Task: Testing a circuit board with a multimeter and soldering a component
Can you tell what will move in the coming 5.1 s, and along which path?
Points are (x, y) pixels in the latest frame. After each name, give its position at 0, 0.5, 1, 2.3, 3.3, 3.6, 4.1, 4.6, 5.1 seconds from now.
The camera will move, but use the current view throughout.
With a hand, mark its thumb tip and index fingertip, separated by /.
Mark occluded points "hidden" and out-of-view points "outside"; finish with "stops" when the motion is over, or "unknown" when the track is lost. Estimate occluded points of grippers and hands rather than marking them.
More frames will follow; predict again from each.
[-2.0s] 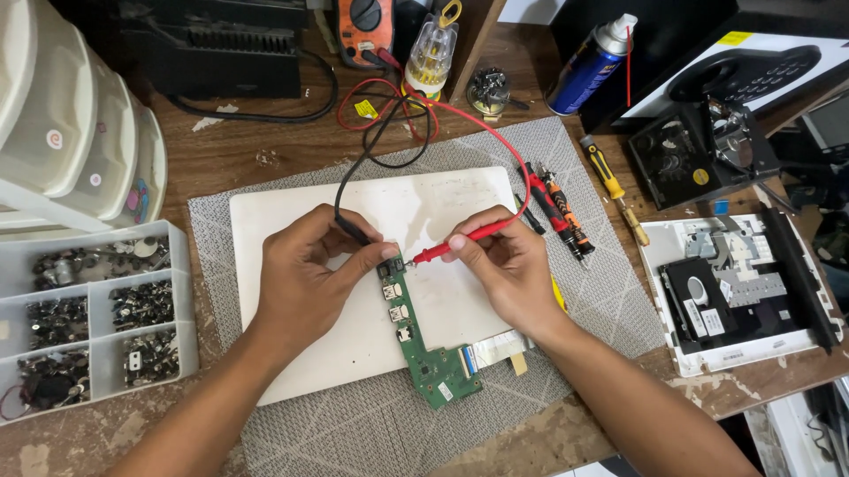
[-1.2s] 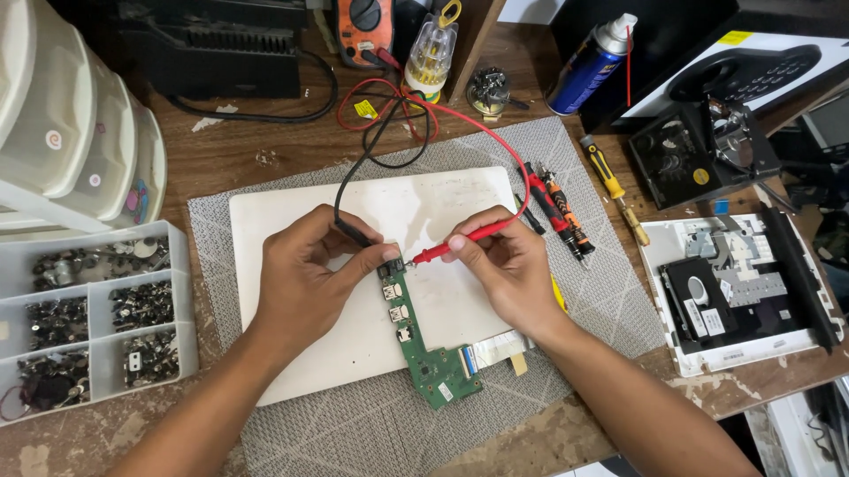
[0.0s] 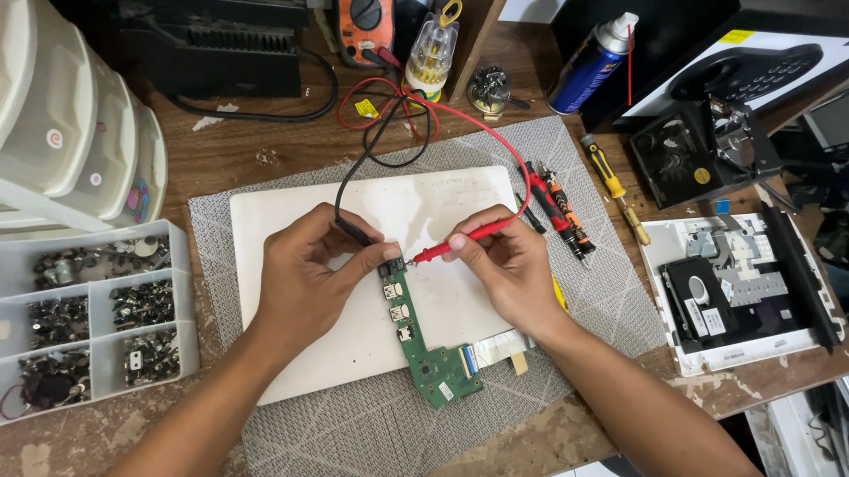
red multimeter probe: (460, 242) (472, 225) (479, 205) (490, 154) (411, 232) (390, 215) (377, 182) hidden hidden
black multimeter probe: (356, 233) (333, 216) (354, 208) (383, 201) (381, 230) (360, 218) hidden hidden hidden
left hand: (391, 247)/(373, 237) (346, 214)/(300, 197) (345, 209)/(357, 184) (366, 236)/(378, 182) (372, 233)/(391, 219) (355, 226)/(369, 211) (355, 188)/(350, 180) (403, 174)/(361, 133) (371, 27)/(365, 21)
right hand: (456, 240)/(460, 234) (478, 220)/(495, 180) (493, 198)/(491, 181) (528, 178)/(509, 168) (456, 250)/(449, 224) (455, 248)/(451, 214) (453, 249)/(446, 222) (450, 254)/(441, 242) (444, 259)/(443, 259)

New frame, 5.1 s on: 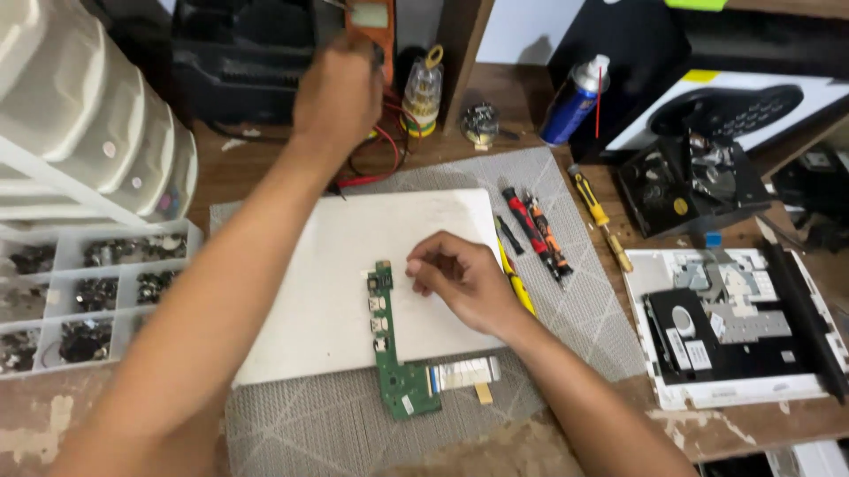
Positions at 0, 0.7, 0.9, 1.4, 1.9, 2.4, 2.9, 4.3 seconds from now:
left hand: (368, 70)/(364, 65) (364, 59)/(359, 41) (362, 65)/(358, 49) (361, 69)/(363, 62) (360, 69)/(372, 85) (372, 70)/(369, 71) (355, 81)/(364, 59) (370, 378)/(410, 355)

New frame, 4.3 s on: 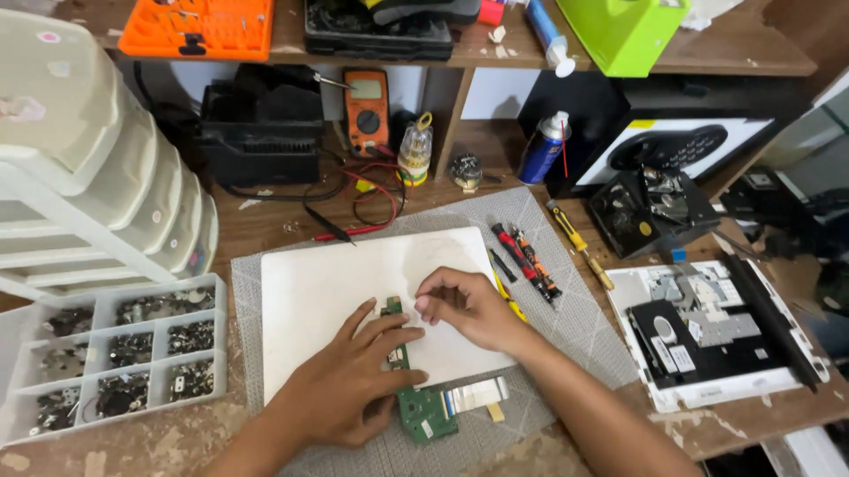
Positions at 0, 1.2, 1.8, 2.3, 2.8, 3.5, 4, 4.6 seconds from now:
green circuit board with ribbon cable: (411, 391) (354, 282) (354, 290) (383, 282) (388, 274) (397, 275) (388, 271) (389, 280)
left hand: (390, 405)/(424, 379) (335, 305)/(339, 284) (343, 304)/(351, 290) (376, 281)/(383, 289) (385, 278)/(389, 288) (390, 276)/(398, 281) (382, 277)/(378, 256) (366, 284)/(380, 245)
right hand: (419, 303)/(419, 301) (423, 303)/(419, 298) (420, 303)/(419, 301) (488, 261)/(487, 242) (515, 286)/(514, 273) (509, 298)/(505, 272) (517, 282)/(509, 258) (498, 274)/(496, 253)

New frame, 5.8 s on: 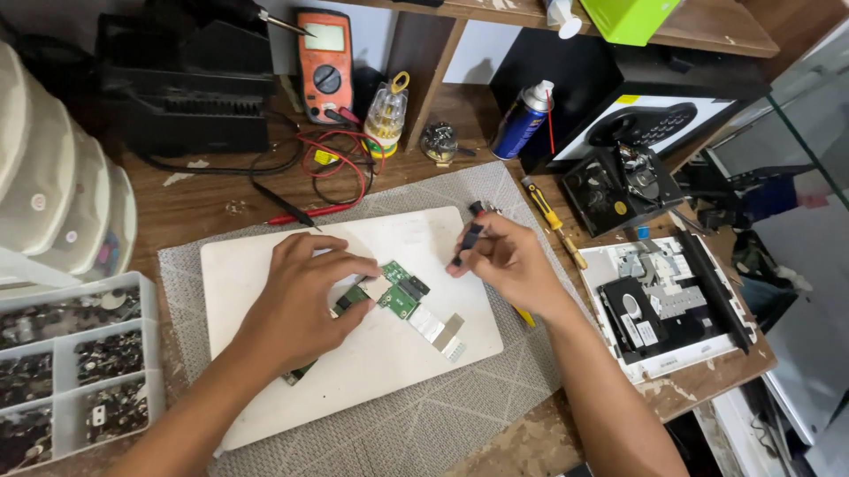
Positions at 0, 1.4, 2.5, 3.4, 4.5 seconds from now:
small black brush: (467, 244) (434, 254) (500, 258) (491, 250) hidden
yellow toothbrush: (524, 314) (524, 314) (524, 314) (416, 299) (424, 279)
left hand: (361, 306)/(379, 276) (367, 306)/(378, 271) (364, 297)/(378, 273) (352, 287)/(374, 266) (351, 304)/(378, 262)
right hand: (465, 258)/(456, 241) (421, 263)/(423, 253) (487, 271)/(483, 253) (418, 296)/(419, 298) (419, 280)/(424, 281)

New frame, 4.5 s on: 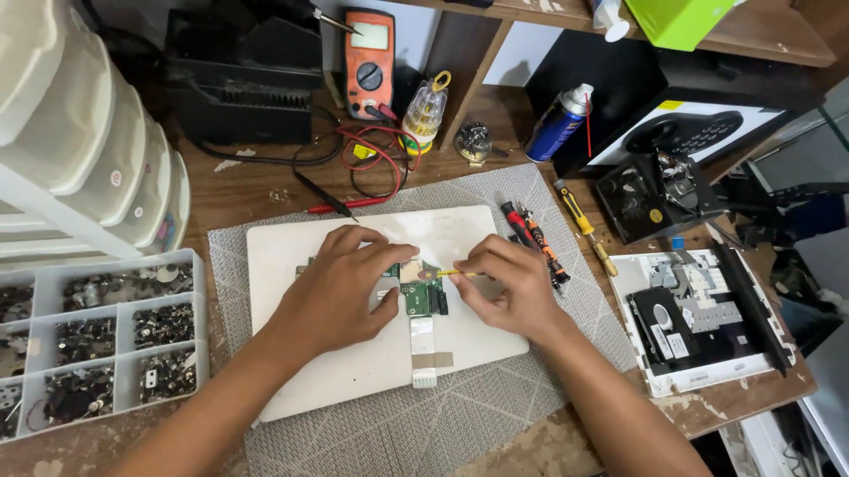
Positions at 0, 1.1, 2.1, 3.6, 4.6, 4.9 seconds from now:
yellow toothbrush: (459, 273) (487, 243) (498, 240) (513, 232) (487, 258) (478, 265)
left hand: (384, 293)/(412, 255) (390, 273)/(389, 252) (393, 289)/(399, 280) (405, 298)/(399, 281) (403, 291)/(407, 265) (401, 288)/(404, 264)
right hand: (451, 274)/(456, 276) (474, 239)/(478, 240) (482, 230)/(485, 234) (499, 219)/(502, 222) (475, 254)/(473, 254) (467, 263)/(470, 265)

